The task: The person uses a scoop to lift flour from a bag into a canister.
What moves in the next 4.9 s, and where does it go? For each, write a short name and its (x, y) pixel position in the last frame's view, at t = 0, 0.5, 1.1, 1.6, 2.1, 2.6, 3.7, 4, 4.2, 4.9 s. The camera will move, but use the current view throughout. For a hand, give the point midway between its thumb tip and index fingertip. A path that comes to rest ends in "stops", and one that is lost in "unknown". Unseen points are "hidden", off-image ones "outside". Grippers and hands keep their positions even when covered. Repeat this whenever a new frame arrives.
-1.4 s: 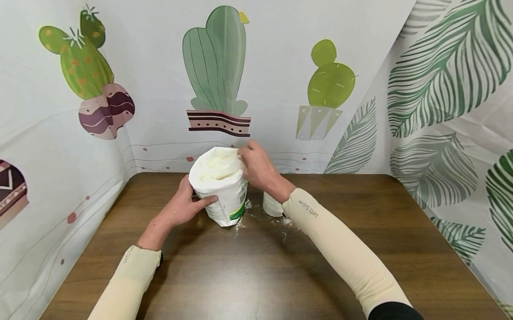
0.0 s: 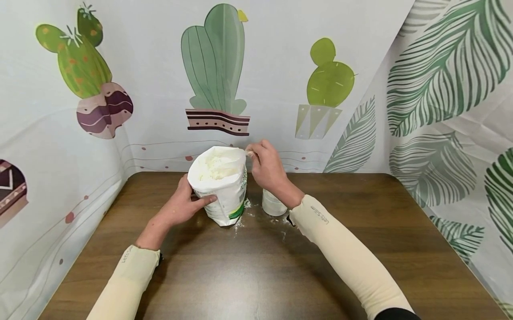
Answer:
translucent plastic scoop: (239, 159) (242, 158) (248, 159) (256, 160) (265, 162) (276, 167) (294, 172) (297, 173) (298, 174) (296, 179)
right hand: (249, 152) (254, 153) (264, 154) (273, 155) (285, 158) (297, 164) (315, 170) (319, 170) (319, 171) (315, 173)

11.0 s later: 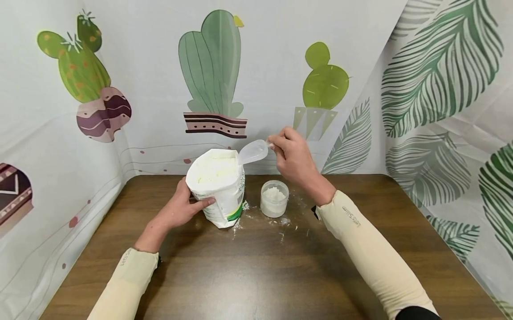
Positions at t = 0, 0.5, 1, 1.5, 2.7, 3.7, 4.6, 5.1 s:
translucent plastic scoop: (255, 151) (248, 152) (243, 152) (239, 153) (234, 155) (230, 159) (228, 162) (228, 163)
right hand: (270, 143) (258, 143) (254, 144) (250, 145) (244, 147) (240, 152) (236, 155) (234, 157)

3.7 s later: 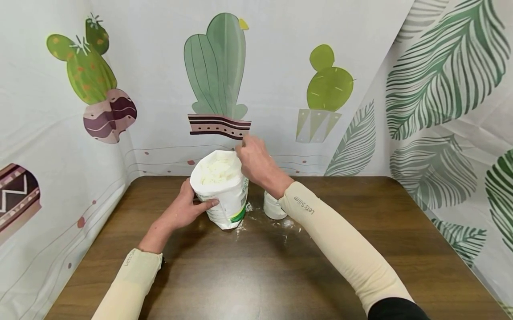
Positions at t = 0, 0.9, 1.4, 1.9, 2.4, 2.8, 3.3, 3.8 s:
right hand: (244, 154) (240, 156) (237, 159) (236, 160) (236, 163) (237, 163) (240, 163) (242, 156)

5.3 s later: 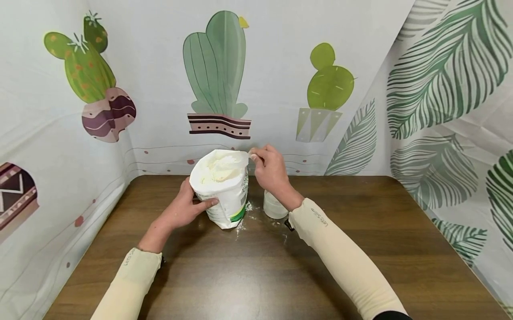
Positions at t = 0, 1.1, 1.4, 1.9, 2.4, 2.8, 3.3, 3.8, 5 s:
translucent plastic scoop: (240, 160) (248, 161) (253, 162) (261, 165) (271, 168) (278, 171) (287, 177) (295, 181) (299, 182)
right hand: (252, 154) (264, 156) (270, 157) (279, 160) (289, 164) (298, 168) (307, 173) (315, 178) (318, 176)

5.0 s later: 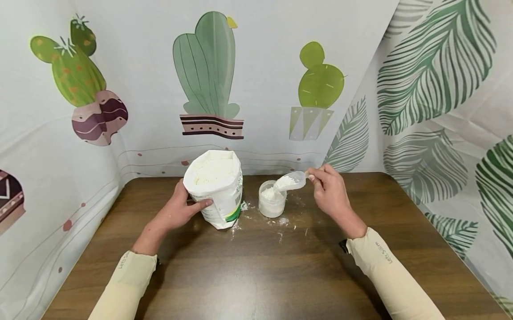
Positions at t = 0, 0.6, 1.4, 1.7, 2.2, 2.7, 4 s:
right hand: (311, 174) (309, 173) (303, 172) (301, 170) (302, 170) (302, 169) (302, 177)

